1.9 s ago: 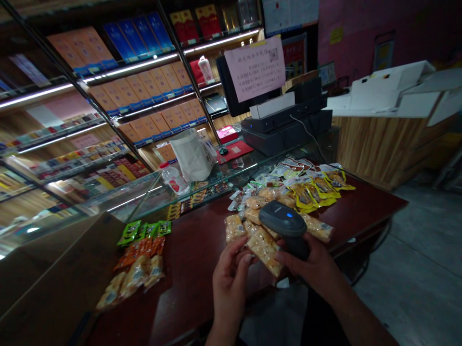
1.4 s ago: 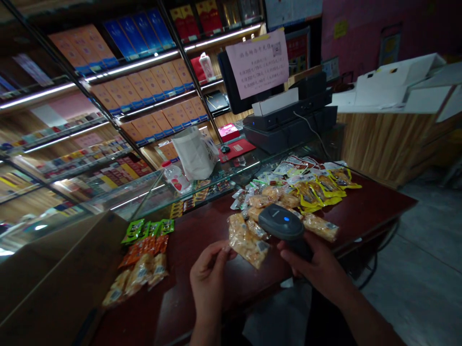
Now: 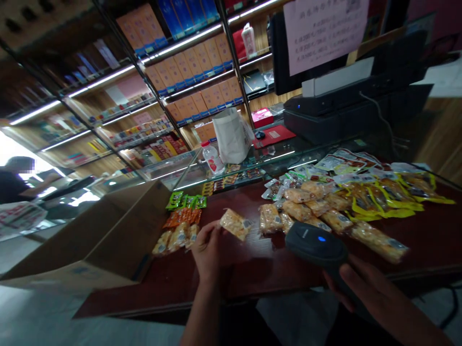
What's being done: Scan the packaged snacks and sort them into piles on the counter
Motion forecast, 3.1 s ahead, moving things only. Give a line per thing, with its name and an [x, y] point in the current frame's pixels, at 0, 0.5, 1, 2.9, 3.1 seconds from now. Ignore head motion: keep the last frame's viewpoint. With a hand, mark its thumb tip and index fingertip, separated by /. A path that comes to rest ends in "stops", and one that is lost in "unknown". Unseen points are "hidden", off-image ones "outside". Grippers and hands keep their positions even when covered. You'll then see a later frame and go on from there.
handheld barcode scanner: [318, 249] [318, 247] [325, 249] [321, 228] [329, 229]
clear-wrapped golden pastry pack: [235, 224] [159, 240] [164, 240] stops
left hand: [218, 227]/[219, 224] [157, 227]/[155, 227] [163, 226]/[162, 223] [311, 274]/[279, 224] unknown
right hand: [333, 262]/[332, 289] [332, 265]/[329, 282] [344, 269]/[338, 287] [312, 260]/[313, 243] [320, 264]/[319, 244]

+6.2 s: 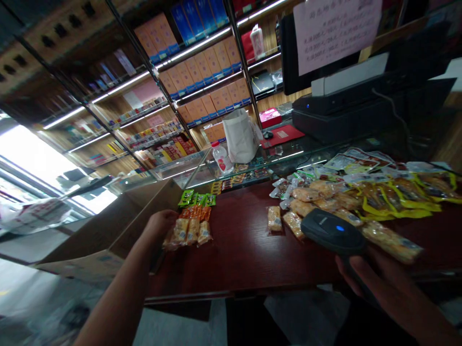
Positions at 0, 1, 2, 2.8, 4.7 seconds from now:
handheld barcode scanner: [334, 236] [335, 204] [308, 213] [313, 229] hidden
clear-wrapped golden pastry pack: [274, 218] [271, 209] [285, 224] [268, 206] [166, 227]
left hand: [175, 219]/[178, 216] [277, 222]/[263, 190] [273, 216]/[275, 216] [259, 203]/[259, 204] [159, 217]/[163, 217]
right hand: [344, 253]/[340, 268] [334, 217]/[331, 234] [295, 230]/[307, 231] [318, 241]/[315, 257] unknown

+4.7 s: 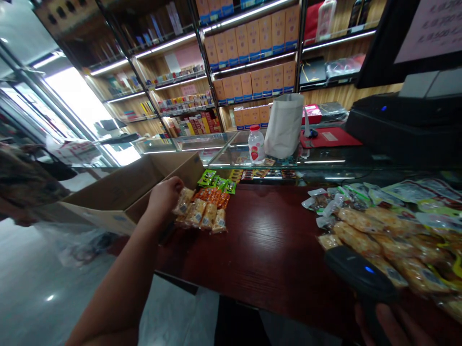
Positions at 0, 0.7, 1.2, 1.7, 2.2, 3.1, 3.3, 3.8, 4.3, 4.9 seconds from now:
handheld barcode scanner: hidden hidden [403, 284] outside outside [430, 274] [383, 258] [377, 262] [384, 271] [368, 288]
small clear-wrapped pastry pack: hidden hidden hidden hidden hidden [380, 245] [362, 257] [337, 260] [321, 237] [319, 228]
left hand: [179, 188]/[183, 189] [187, 195]/[192, 185] [318, 246]/[323, 225] [379, 236]/[340, 189] [364, 225]/[344, 186] [334, 247]/[337, 248] [326, 272]/[330, 279] [315, 244]/[317, 227] [308, 232]/[303, 225] [305, 229]/[296, 219]

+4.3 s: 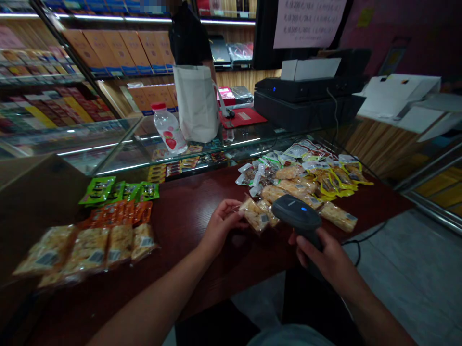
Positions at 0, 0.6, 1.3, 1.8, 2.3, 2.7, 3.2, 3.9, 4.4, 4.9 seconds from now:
handheld barcode scanner: [297, 216] [293, 234] [295, 235] [297, 235] [303, 241] [307, 239] [312, 237] [350, 222] [355, 222] [324, 224]
small clear-wrapped pastry pack: [255, 214] [251, 206] [251, 207] [250, 209] [242, 210] [178, 226] [175, 228] [172, 231] stops
clear-wrapped golden pastry pack: hidden hidden hidden hidden hidden hidden hidden hidden [281, 168] [284, 239]
left hand: [245, 212]/[240, 207] [243, 210]/[234, 204] [242, 211]/[235, 204] [241, 211]/[234, 203] [230, 206]/[225, 199] [171, 214]/[172, 207] [178, 232]/[180, 216] [293, 182]/[282, 166] [284, 168]/[278, 163] [272, 263]/[278, 263]
right hand: [293, 236]/[294, 241] [301, 252]/[299, 264] [301, 252]/[299, 266] [304, 252]/[301, 268] [311, 258]/[304, 273] [317, 259]/[309, 272] [322, 256]/[311, 266] [361, 237]/[339, 248] [367, 237]/[346, 248] [313, 244]/[311, 239]

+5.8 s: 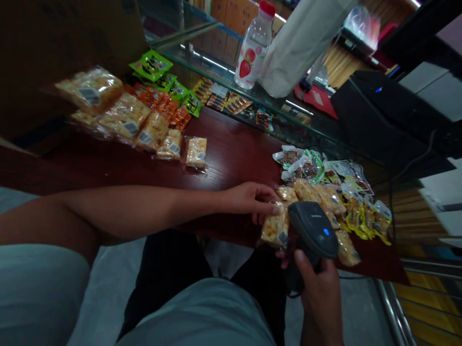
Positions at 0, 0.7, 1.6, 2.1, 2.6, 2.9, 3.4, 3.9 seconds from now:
handheld barcode scanner: [311, 234] [310, 242] [313, 239] [311, 245] [310, 244] [313, 244] [350, 247] [349, 254]
clear-wrapped golden pastry pack: [276, 225] [275, 183] [283, 188] [230, 201] [95, 163] [82, 154] [77, 149] [77, 149]
left hand: [282, 215]/[281, 208] [272, 179]/[270, 171] [273, 185]/[269, 169] [219, 191]/[211, 169] [105, 166]/[90, 143] [94, 177]/[112, 154] [237, 195]/[245, 175] [302, 202]/[312, 161]
right hand: [294, 247]/[296, 241] [304, 261]/[296, 260] [305, 258]/[299, 260] [304, 263]/[298, 273] [302, 263]/[296, 274] [306, 263]/[298, 274] [344, 260]/[324, 260] [342, 265]/[326, 265]

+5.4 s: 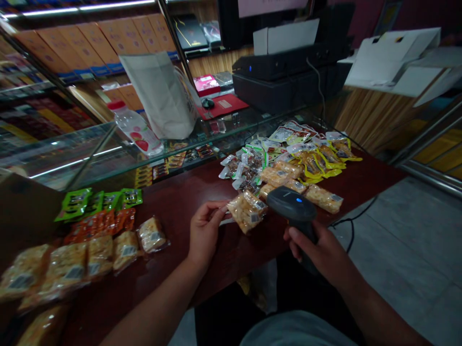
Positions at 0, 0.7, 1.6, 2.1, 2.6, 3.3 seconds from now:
handheld barcode scanner: [292, 210] [286, 223] [290, 227] [303, 234] [305, 235] [314, 231]
clear-wrapped golden pastry pack: [245, 211] [238, 203] [237, 207] [179, 278] [158, 296] [72, 314]
left hand: [228, 206]/[226, 208] [221, 203]/[218, 204] [222, 203]/[219, 204] [170, 260]/[166, 261] [175, 304]/[173, 280] [83, 332]/[100, 300]
right hand: [286, 227]/[288, 234] [291, 239]/[289, 254] [296, 244]/[297, 260] [309, 252]/[304, 264] [312, 255]/[308, 268] [319, 250]/[315, 263]

